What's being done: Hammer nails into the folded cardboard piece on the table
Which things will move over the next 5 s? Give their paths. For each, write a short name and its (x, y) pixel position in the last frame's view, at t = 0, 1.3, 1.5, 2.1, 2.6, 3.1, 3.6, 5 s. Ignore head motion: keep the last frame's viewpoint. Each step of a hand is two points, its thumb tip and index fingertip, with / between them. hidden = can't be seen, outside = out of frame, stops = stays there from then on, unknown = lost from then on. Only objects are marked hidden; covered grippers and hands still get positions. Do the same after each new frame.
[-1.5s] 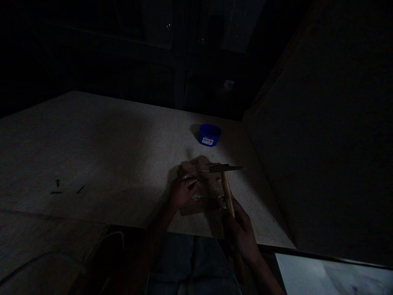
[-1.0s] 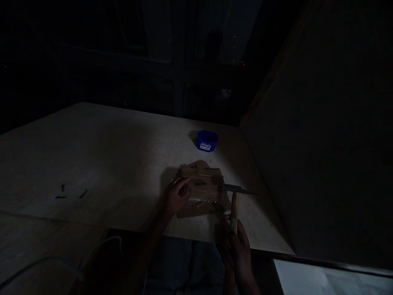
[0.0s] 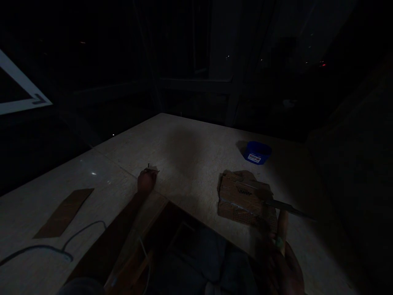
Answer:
wooden-handled hammer: (281, 232) (272, 230) (270, 228) (274, 226) (277, 224) (262, 209) (252, 208) (270, 219)
dark metal nail: (154, 171) (243, 186) (242, 187) (243, 187) (241, 186) (239, 185) hidden hidden
left hand: (156, 173)/(157, 173) (236, 187)/(239, 187) (236, 188)/(239, 188) (236, 189)/(241, 190) (237, 190)/(239, 185) stops
right hand: (271, 243)/(270, 237) (263, 239)/(261, 232) (262, 238)/(260, 231) unknown

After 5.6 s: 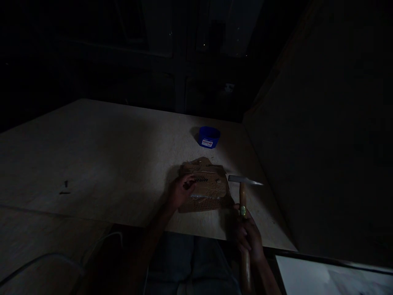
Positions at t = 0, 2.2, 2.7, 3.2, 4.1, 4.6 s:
wooden-handled hammer: (243, 206) (241, 206) (239, 205) (239, 205) (229, 205) (229, 206)
dark metal nail: (64, 193) hidden (103, 184) (180, 173) (195, 178) (194, 179)
left hand: (195, 183)/(195, 175) (66, 194)/(66, 197) (110, 187)/(110, 178) (185, 177)/(181, 177) (192, 179)/(197, 180) (194, 180)/(197, 180)
right hand: (239, 215)/(234, 207) (238, 219)/(234, 216) (238, 216)/(232, 209) (238, 214)/(232, 207) (224, 214)/(222, 209) (225, 215)/(222, 209)

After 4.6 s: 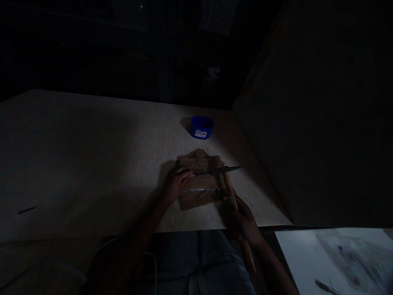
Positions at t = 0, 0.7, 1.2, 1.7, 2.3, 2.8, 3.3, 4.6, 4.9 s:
wooden-handled hammer: (232, 196) (220, 190) (218, 189) (220, 189) (208, 190) (210, 188) hidden (228, 177) (231, 176)
left hand: (192, 175)/(195, 174) (191, 176)/(195, 174) (191, 177)/(194, 177) (192, 177)/(194, 179) (190, 178)/(190, 185) (190, 177)/(188, 186) (196, 177)/(194, 169) (197, 177)/(194, 172) (191, 177)/(188, 168)
right hand: (229, 206)/(224, 199) (220, 211)/(214, 199) (219, 207)/(211, 196) (222, 208)/(214, 193) (215, 208)/(206, 195) (215, 207)/(205, 195) unknown

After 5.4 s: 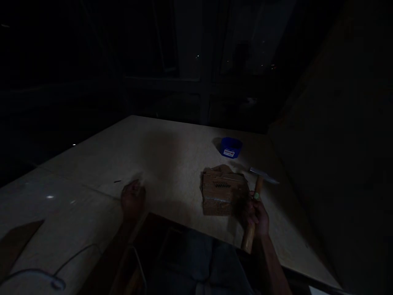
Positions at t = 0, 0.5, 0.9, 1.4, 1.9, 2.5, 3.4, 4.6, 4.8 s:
wooden-handled hammer: (255, 199) (257, 199) (255, 198) (254, 198) (248, 197) stops
dark metal nail: (117, 181) (145, 180) (169, 180) (204, 179) (212, 179) (215, 177) (214, 184) stops
right hand: (251, 202)/(251, 195) (251, 203)/(251, 196) (250, 201)/(250, 194) (249, 200)/(250, 193) (242, 198)/(243, 193) stops

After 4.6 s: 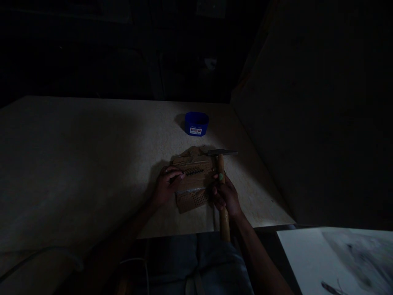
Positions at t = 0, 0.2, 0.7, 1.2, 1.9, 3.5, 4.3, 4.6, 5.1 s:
wooden-handled hammer: (222, 179) (221, 179) (222, 180) (221, 180) (224, 183) (223, 195) (220, 169) stops
right hand: (216, 184)/(216, 177) (216, 183)/(216, 177) (216, 183)/(216, 177) (216, 184)/(216, 177) (218, 187)/(216, 180) (219, 206)/(214, 197) (216, 169)/(216, 166) stops

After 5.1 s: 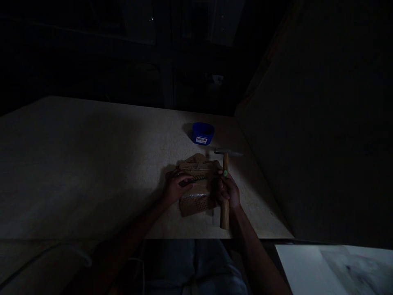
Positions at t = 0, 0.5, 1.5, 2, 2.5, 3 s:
wooden-handled hammer: (225, 176) (239, 182) (258, 230) (212, 199) (206, 185) (206, 184)
folded cardboard piece: (198, 185) (201, 187) (244, 179) stops
left hand: (194, 183)/(193, 179) (190, 190)/(180, 171) (235, 187)/(227, 160) (178, 177)/(175, 171) (183, 179)/(183, 176) (183, 180)/(184, 176)
right hand: (222, 177)/(220, 173) (237, 184)/(231, 179) (266, 258)/(253, 234) (217, 217)/(212, 208) (209, 201)/(207, 192) (209, 202)/(207, 191)

